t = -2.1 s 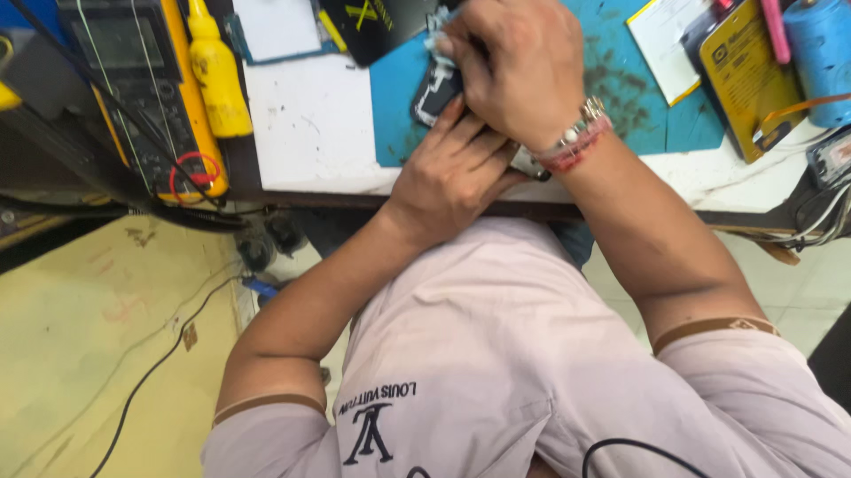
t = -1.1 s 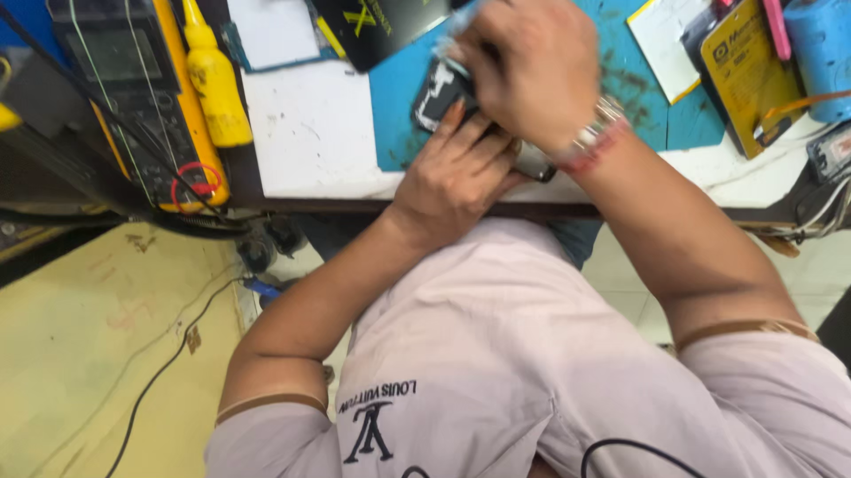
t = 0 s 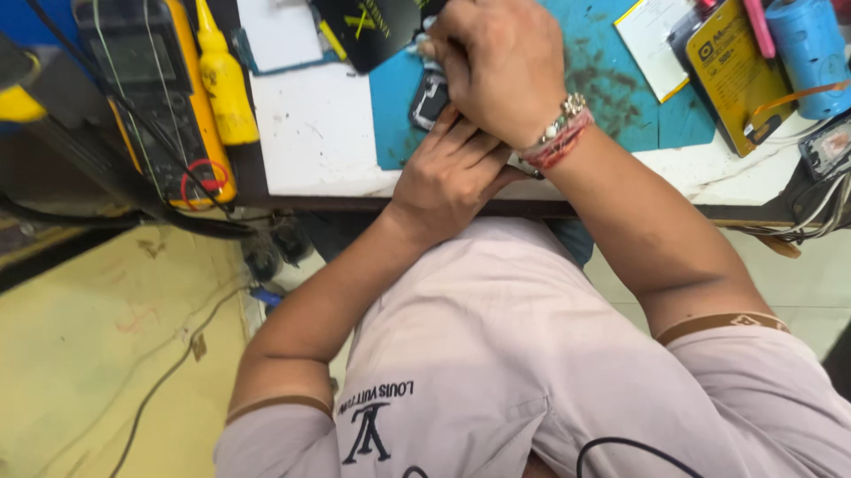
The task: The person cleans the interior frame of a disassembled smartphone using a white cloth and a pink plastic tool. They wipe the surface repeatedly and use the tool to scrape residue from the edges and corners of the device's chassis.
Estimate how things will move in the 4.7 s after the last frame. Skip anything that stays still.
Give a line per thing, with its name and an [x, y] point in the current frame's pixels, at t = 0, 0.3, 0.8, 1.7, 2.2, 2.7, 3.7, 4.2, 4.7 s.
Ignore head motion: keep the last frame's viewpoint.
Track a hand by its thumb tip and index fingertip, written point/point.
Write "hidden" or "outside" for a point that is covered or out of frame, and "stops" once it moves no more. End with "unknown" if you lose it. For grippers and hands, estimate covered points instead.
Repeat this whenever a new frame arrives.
smartphone chassis: [479, 117] [489, 117] [492, 116] [484, 91] [476, 91] [474, 91] [488, 76] stops
bluish-white cloth: [429, 40] [588, 124] [737, 83] stops
pink plastic scraping tool: [758, 27] [758, 27] [758, 27] hidden hidden hidden [564, 85] hidden hidden
left hand: [521, 178]/[513, 136] [517, 180]/[506, 144] [487, 200]/[466, 211] [470, 150]/[464, 110] [453, 136]/[441, 82] [447, 130]/[434, 78] [461, 131]/[454, 84] [461, 130]/[462, 84] [460, 130]/[461, 84]
right hand: [437, 54]/[450, 46] [597, 134]/[607, 131] [556, 164]/[580, 107] unknown

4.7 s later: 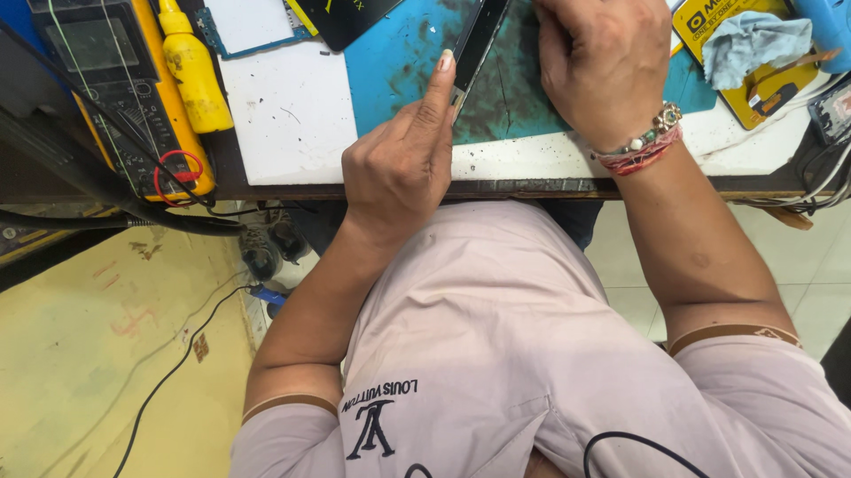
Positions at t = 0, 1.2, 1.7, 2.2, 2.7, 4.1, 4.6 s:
pink plastic scraping tool: hidden hidden [576, 18] [571, 19] [542, 65] hidden hidden
right hand: [561, 20]/[539, 8] [504, 140]/[481, 124] [554, 6]/[557, 25] [549, 13]/[555, 28] [523, 61]/[513, 49] unknown

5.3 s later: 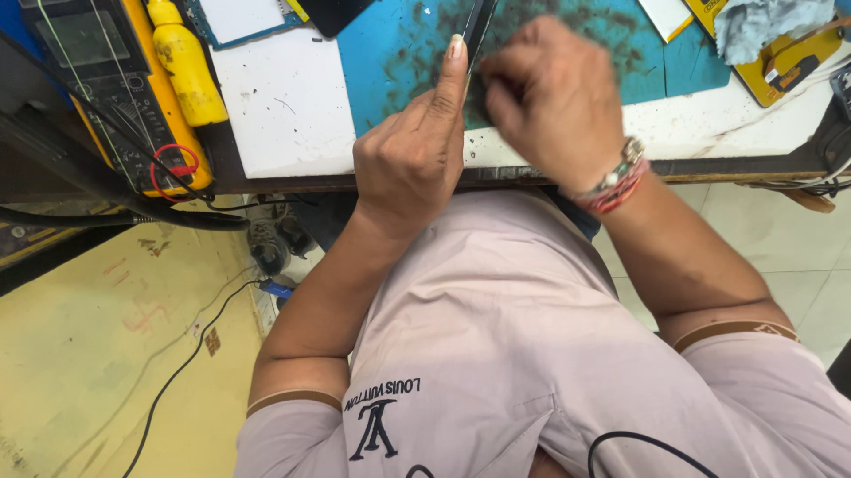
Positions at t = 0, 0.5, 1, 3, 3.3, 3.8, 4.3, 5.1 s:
smartphone chassis: [476, 29] [457, 50] [421, 55] [357, 53] [359, 60] [357, 60] [363, 62] [367, 68]
pink plastic scraping tool: hidden [538, 120] [551, 111] hidden [504, 64] [495, 80] [529, 92] [526, 104]
left hand: [457, 90]/[457, 41] [438, 92]/[415, 35] [434, 135]/[427, 44] [293, 112]/outside [298, 118]/[383, 11] [300, 118]/[378, 8] [310, 127]/[383, 6] [320, 148]/[396, 10]
right hand: [495, 82]/[490, 76] [493, 116]/[493, 105] [488, 118]/[482, 97] unknown

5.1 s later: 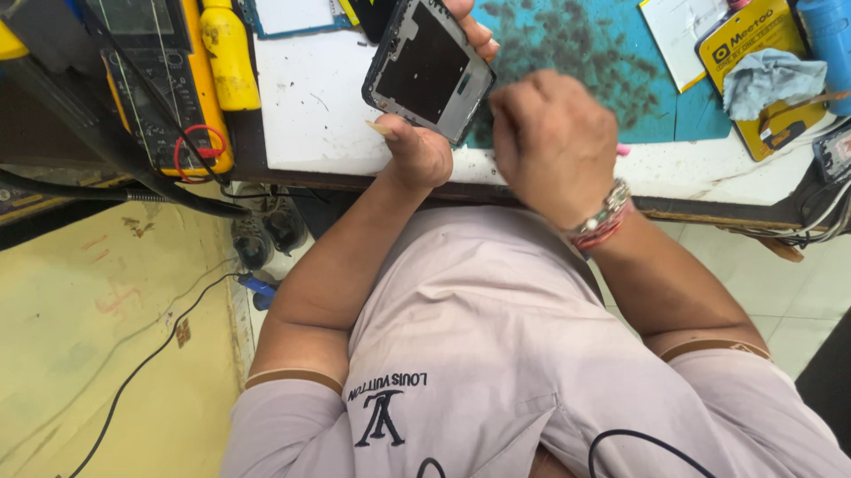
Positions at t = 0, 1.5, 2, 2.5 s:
left hand: [373, 137]/[459, 22] [370, 128]/[453, 18] [379, 119]/[466, 11] [372, 115]/[460, 12]
right hand: [496, 122]/[491, 116] [525, 69]/[532, 69] unknown

